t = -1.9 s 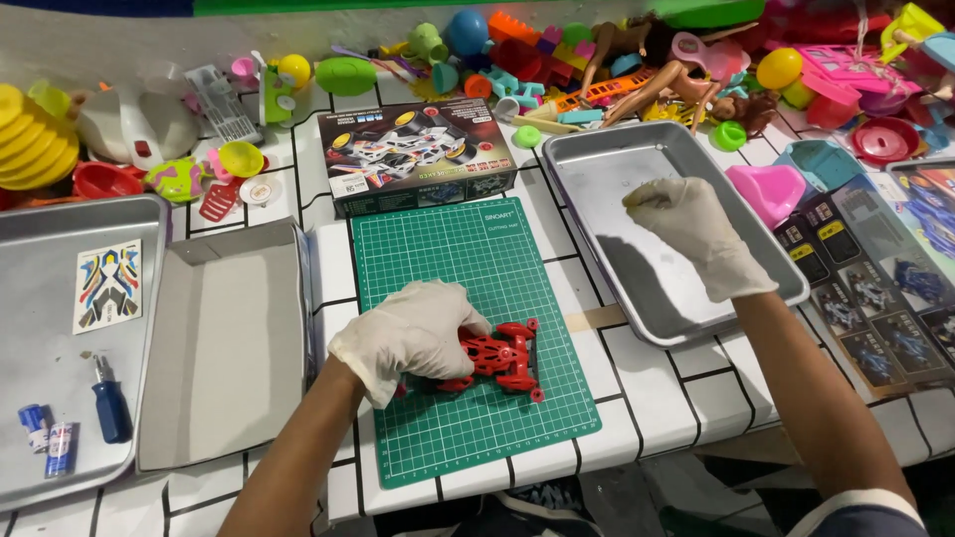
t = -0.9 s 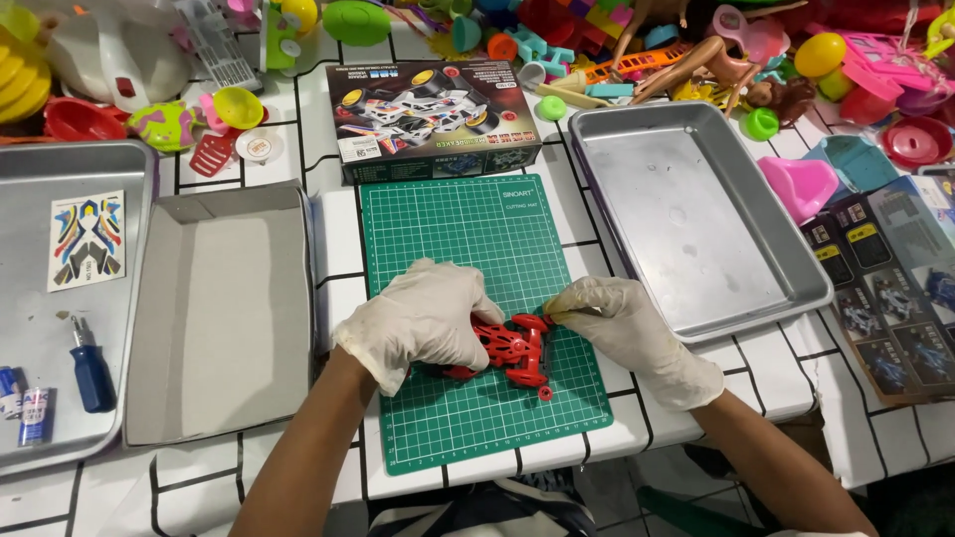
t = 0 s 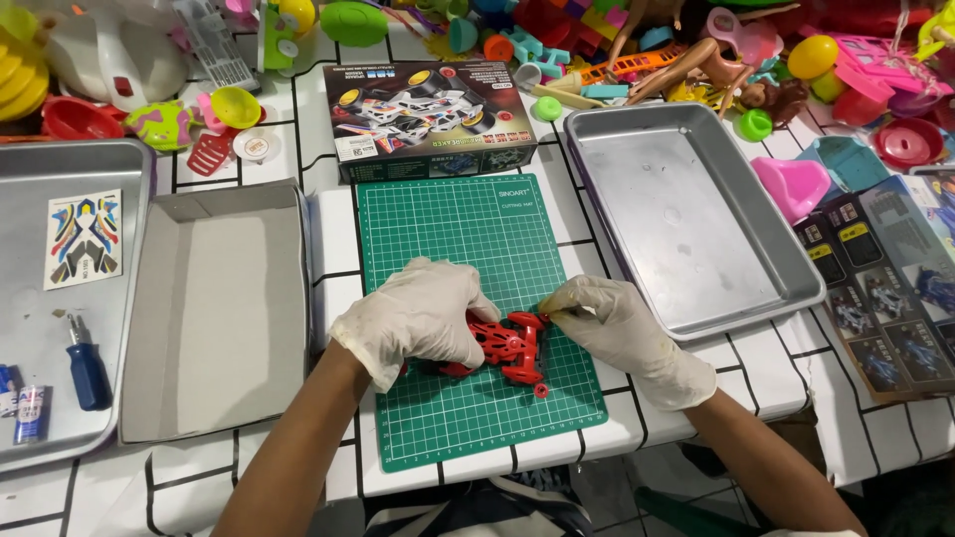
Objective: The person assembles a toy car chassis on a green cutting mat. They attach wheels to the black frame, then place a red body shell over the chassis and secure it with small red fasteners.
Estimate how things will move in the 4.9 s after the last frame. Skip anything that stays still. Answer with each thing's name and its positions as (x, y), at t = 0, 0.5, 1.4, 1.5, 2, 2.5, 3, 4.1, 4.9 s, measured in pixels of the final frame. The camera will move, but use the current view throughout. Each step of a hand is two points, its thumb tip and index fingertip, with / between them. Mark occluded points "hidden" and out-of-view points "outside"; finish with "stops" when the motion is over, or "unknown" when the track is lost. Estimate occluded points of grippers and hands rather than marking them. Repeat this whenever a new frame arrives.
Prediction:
red toy car: (477, 346) (476, 347) (475, 346) (475, 346) (477, 344) (475, 346) (474, 346) (476, 342) (471, 308)
left hand: (464, 363)/(500, 328) (466, 361)/(499, 327) (463, 362)/(500, 326) (464, 363)/(501, 327) (466, 363)/(500, 327) (465, 366)/(498, 327) (464, 367)/(499, 328) (460, 358)/(500, 320) (477, 324)/(480, 285)
right hand: (549, 313)/(541, 308) (547, 315)/(542, 309) (549, 319)/(543, 312) (548, 318)/(544, 310) (548, 318)/(539, 310) (553, 314)/(543, 306) (546, 317)/(542, 310) (666, 162)/(660, 156) (556, 311)/(547, 302)

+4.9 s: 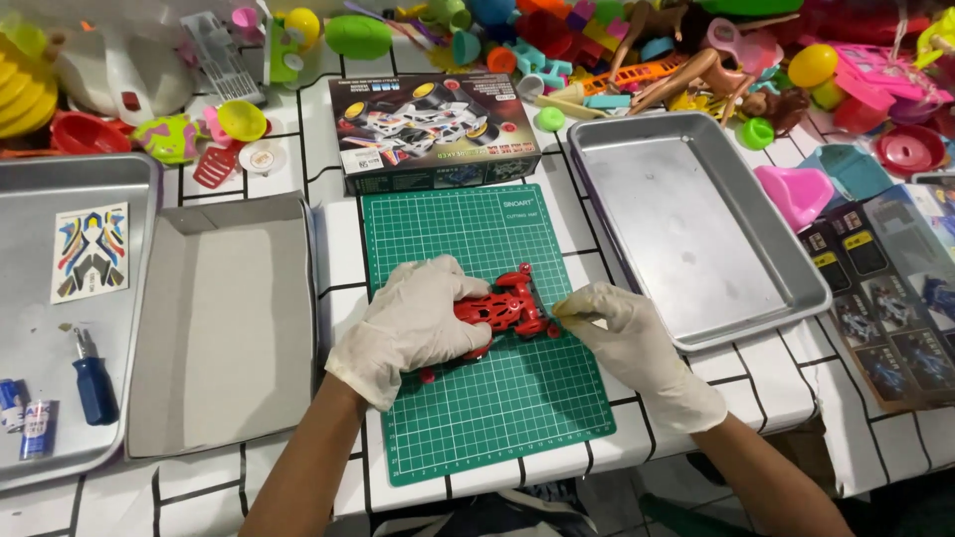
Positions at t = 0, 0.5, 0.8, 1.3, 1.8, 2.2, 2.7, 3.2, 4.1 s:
right hand: (564, 319)/(555, 311) (558, 328)/(552, 319) (558, 324)/(551, 322) (556, 324)/(549, 325) (564, 325)/(555, 324) (567, 333)/(553, 326) (553, 336)/(549, 327) (556, 335)/(551, 329) (559, 335)/(558, 331)

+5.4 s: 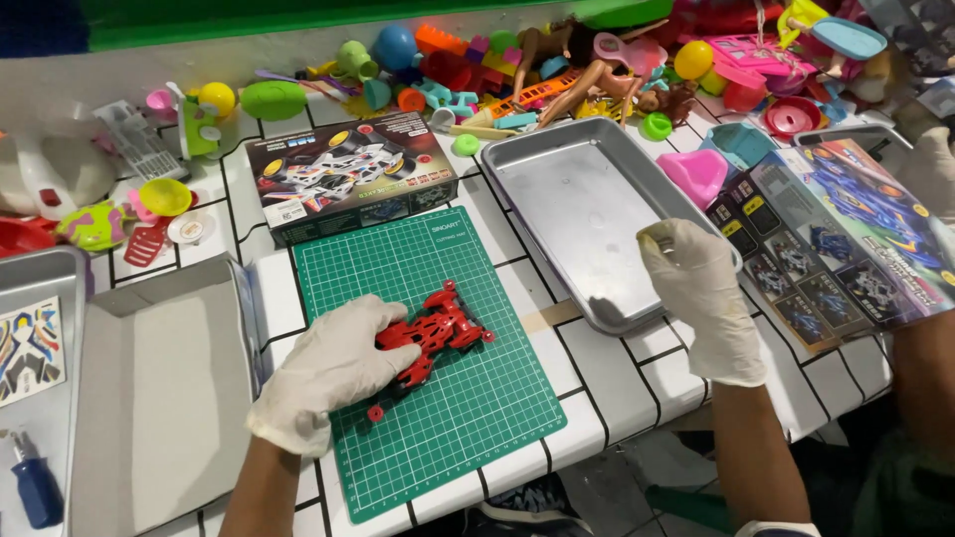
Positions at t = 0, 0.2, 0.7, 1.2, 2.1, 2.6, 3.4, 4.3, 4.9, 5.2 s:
red toy car: (418, 340) (407, 340) (393, 347) (389, 364) (431, 341) (429, 346) (415, 342) (415, 339) (416, 333) (410, 352)
silver metal tray: (603, 221) (603, 221) (590, 249) (586, 263) stops
left hand: (416, 351)/(406, 324) (418, 348)/(381, 309) (408, 339)/(357, 341) (386, 382)/(358, 358) (439, 357)/(403, 384) (428, 366)/(405, 386) (452, 392)/(437, 338) (448, 386)/(436, 336) (474, 368)/(432, 342) (481, 355)/(417, 349)
right hand: (648, 239)/(646, 233) (635, 334)/(623, 300) (597, 392)/(592, 370) (645, 282)/(637, 261) (595, 195)/(597, 202) (601, 201)/(596, 205) (520, 385)/(508, 372) (501, 361)/(483, 339) (471, 390)/(468, 381) (489, 379)/(483, 360)

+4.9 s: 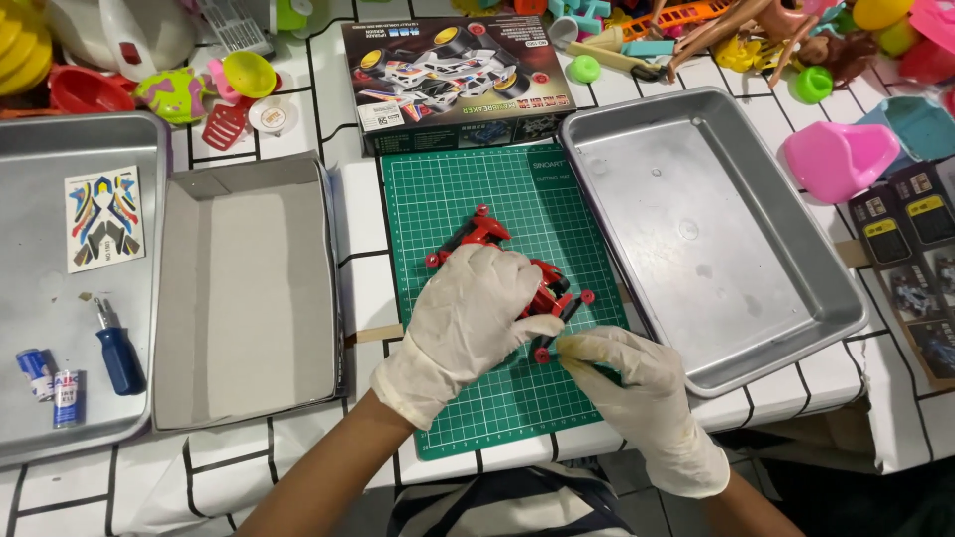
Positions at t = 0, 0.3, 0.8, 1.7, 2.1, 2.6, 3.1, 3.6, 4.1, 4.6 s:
red toy car: (507, 280) (493, 299) stops
left hand: (565, 332)/(523, 294) (572, 319)/(502, 297) (559, 320)/(502, 293) (559, 318)/(499, 297) (559, 320)/(501, 294) (558, 320)/(498, 297) (559, 320)/(500, 297) (557, 318)/(501, 293) stops
right hand: (561, 356)/(564, 347) (579, 347)/(581, 327) (578, 332)/(582, 320) (578, 339)/(577, 324) (578, 339)/(577, 324) (578, 347)/(576, 323) (577, 346)/(571, 327) (577, 338)/(564, 317) (569, 345)/(561, 326) (565, 341)/(554, 318)

